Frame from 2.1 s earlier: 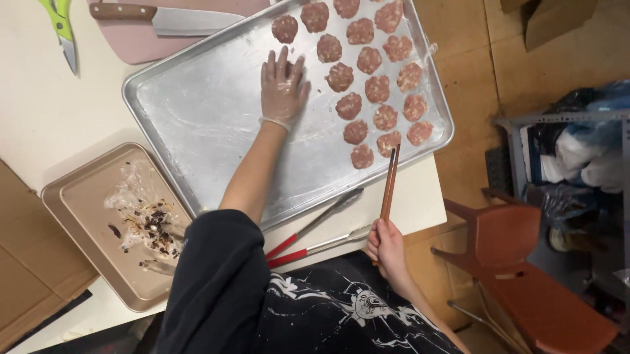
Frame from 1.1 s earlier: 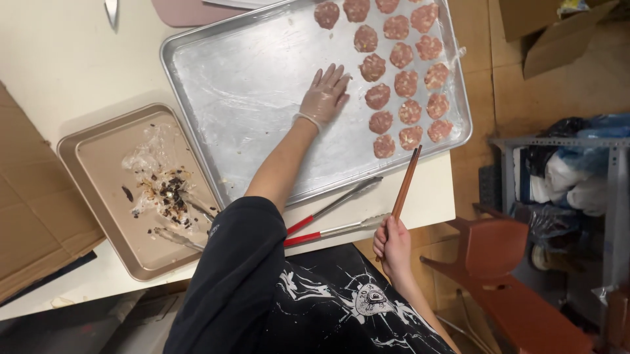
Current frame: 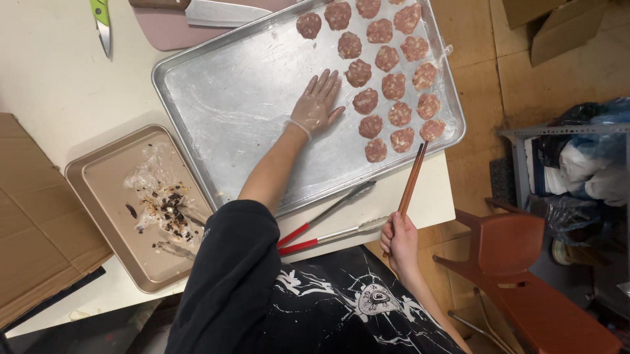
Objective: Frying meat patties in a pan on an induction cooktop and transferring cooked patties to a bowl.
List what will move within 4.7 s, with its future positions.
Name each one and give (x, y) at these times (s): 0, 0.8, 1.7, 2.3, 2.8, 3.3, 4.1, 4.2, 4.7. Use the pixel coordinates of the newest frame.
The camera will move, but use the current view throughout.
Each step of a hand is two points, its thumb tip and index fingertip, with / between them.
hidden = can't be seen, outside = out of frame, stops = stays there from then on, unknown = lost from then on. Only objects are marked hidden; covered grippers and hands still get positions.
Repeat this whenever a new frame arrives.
pair of wooden chopsticks: (406, 200) (405, 196) (400, 175) (388, 143) (401, 193) (404, 190) (445, 226) (454, 226) (438, 207)
raw pink meat patty: hidden hidden (285, 134) outside (119, 230) (92, 286) hidden hidden hidden
raw pink meat patty: (375, 150) (375, 150) (375, 150) (375, 150) (375, 150) (386, 153) (400, 156) (389, 147) (340, 164)
left hand: (342, 109)/(338, 79) (330, 106)/(333, 93) (271, 126)/(277, 117) outside/(16, 344) (96, 220)/(114, 212) (208, 348)/(236, 321) (404, 170)/(412, 156) (397, 164)/(403, 153) (344, 177)/(352, 168)
right hand: (397, 213)/(391, 221) (396, 211)/(389, 220) (393, 193)/(385, 203) (387, 167)/(375, 180) (399, 208)/(384, 218) (395, 207)/(389, 221) (428, 242)/(421, 249) (436, 243)/(428, 249) (424, 231)/(417, 237)

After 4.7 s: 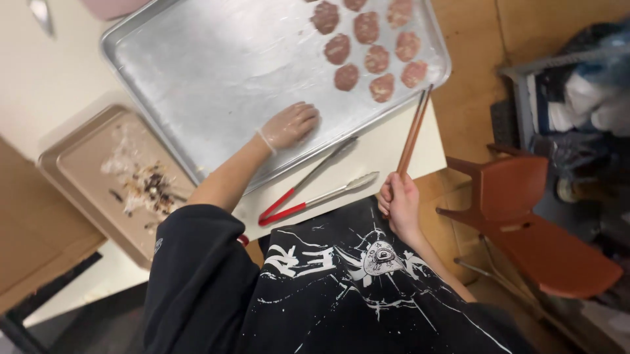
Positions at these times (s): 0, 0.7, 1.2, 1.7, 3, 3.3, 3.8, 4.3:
pair of wooden chopsticks: (408, 148) (374, 134) (375, 134) (375, 136) (381, 141) (379, 137) (378, 134) (383, 138)
raw pink meat patty: (303, 119) (276, 94) (274, 96) (272, 97) hidden hidden hidden hidden
left hand: (309, 132)/(316, 120) (274, 81)/(270, 72) (284, 110)/(296, 92) (263, 84)/(271, 78) (304, 102)/(295, 68) (305, 98)/(294, 64) (294, 100)/(299, 85) (286, 105)/(292, 94)
right hand: (397, 175)/(390, 183) (367, 162)/(361, 170) (368, 162)/(362, 170) (368, 162)/(362, 170) (372, 165)/(367, 174) stops

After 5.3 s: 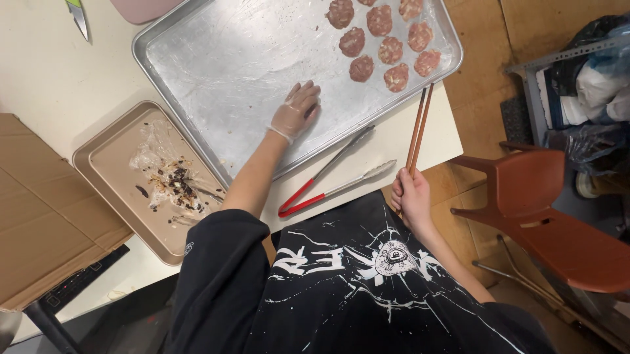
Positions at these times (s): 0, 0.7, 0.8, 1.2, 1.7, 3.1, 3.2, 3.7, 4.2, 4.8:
left hand: (317, 107)/(316, 102) (328, 115)/(323, 83) (329, 117)/(323, 83) (319, 106)/(299, 74) (314, 106)/(318, 98) (320, 100)/(313, 97) (316, 98)/(308, 100) (309, 109)/(312, 96) (301, 109)/(301, 91) (320, 106)/(310, 80)

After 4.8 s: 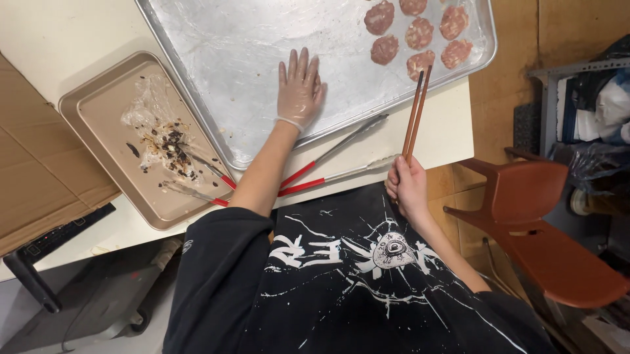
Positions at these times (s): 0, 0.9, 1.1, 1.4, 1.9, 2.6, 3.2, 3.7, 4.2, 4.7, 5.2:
pair of wooden chopsticks: (411, 131) (408, 128) (404, 126) (398, 127) (399, 129) (397, 128) (320, 129) (296, 138) (299, 114) (371, 105) (387, 118)
raw pink meat patty: (312, 86) hidden hidden hidden hidden (262, 110) (201, 205) (199, 236) (240, 185) (236, 131) hidden
left hand: (323, 85)/(315, 57) (314, 93)/(320, 82) (311, 95)/(322, 82) (313, 99)/(322, 81) (310, 97)/(317, 72) (253, 96)/(250, 72) (152, 200)/(167, 190) (155, 232)/(169, 217) (221, 168)/(218, 145) (213, 109)/(229, 96) (222, 104)/(228, 125)
right hand: (401, 157)/(395, 167) (399, 156)/(393, 164) (395, 154)/(390, 163) (389, 153)/(386, 163) (391, 156)/(388, 166) (390, 157)/(387, 168) (326, 159)/(329, 170) (307, 172)/(309, 185) (316, 159)/(314, 166) (370, 141)/(361, 152) (380, 147)/(371, 156)

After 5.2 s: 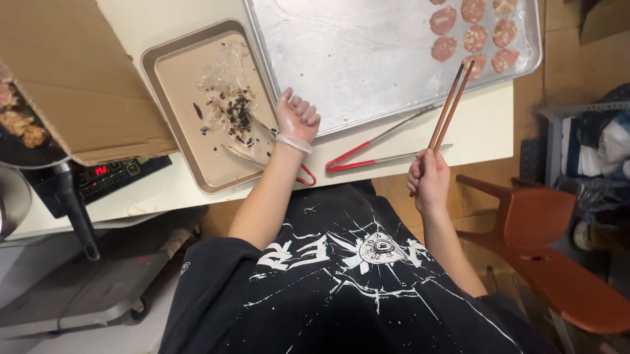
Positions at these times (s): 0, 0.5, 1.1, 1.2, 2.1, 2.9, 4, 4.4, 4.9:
pair of wooden chopsticks: (442, 125) (397, 100) (381, 106) (378, 107) (316, 141) (164, 201) (167, 109) (169, 118) (177, 124)
raw pink meat patty: hidden hidden (84, 202) (82, 153) (57, 102) (57, 102) (86, 107) (85, 110) (80, 112)
left hand: (290, 88)/(292, 108) (226, 143)/(245, 175) (23, 188)/(80, 215) (21, 133)/(79, 155) (2, 233)/(26, 218) (143, 185)/(175, 173) (69, 235)/(90, 222) (71, 232)/(93, 219) (78, 230)/(100, 219)
right hand: (430, 151)/(419, 158) (390, 131)/(386, 141) (373, 134)/(367, 144) (371, 140)/(364, 149) (317, 170)/(302, 176) (196, 216)/(193, 201) (170, 105)/(170, 107) (175, 116)/(173, 117) (180, 121)/(179, 122)

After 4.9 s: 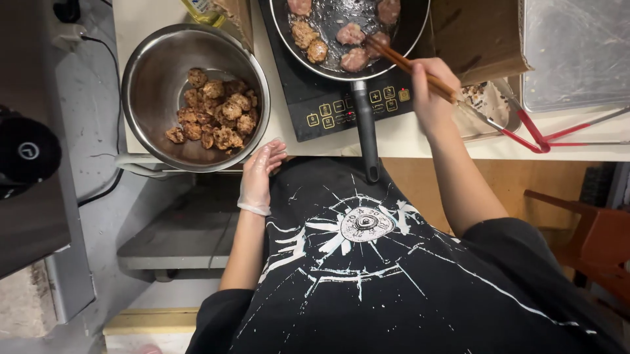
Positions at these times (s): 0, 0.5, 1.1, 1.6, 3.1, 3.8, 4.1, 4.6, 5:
pair of wooden chopsticks: (409, 67) (431, 61) (412, 60) (387, 76) (398, 51) (400, 69) (412, 70) (408, 72) (400, 72)
raw pink meat patty: (349, 34) (349, 34) (349, 34) (349, 34) (341, 55) (330, 67) stops
right hand: (417, 64)/(412, 65) (439, 51)/(436, 59) (412, 53)/(417, 58) (387, 70)/(388, 72) (404, 44)/(403, 50) (402, 59)/(401, 66) (421, 57)/(417, 65) (416, 60)/(411, 68) (409, 61)/(403, 69)

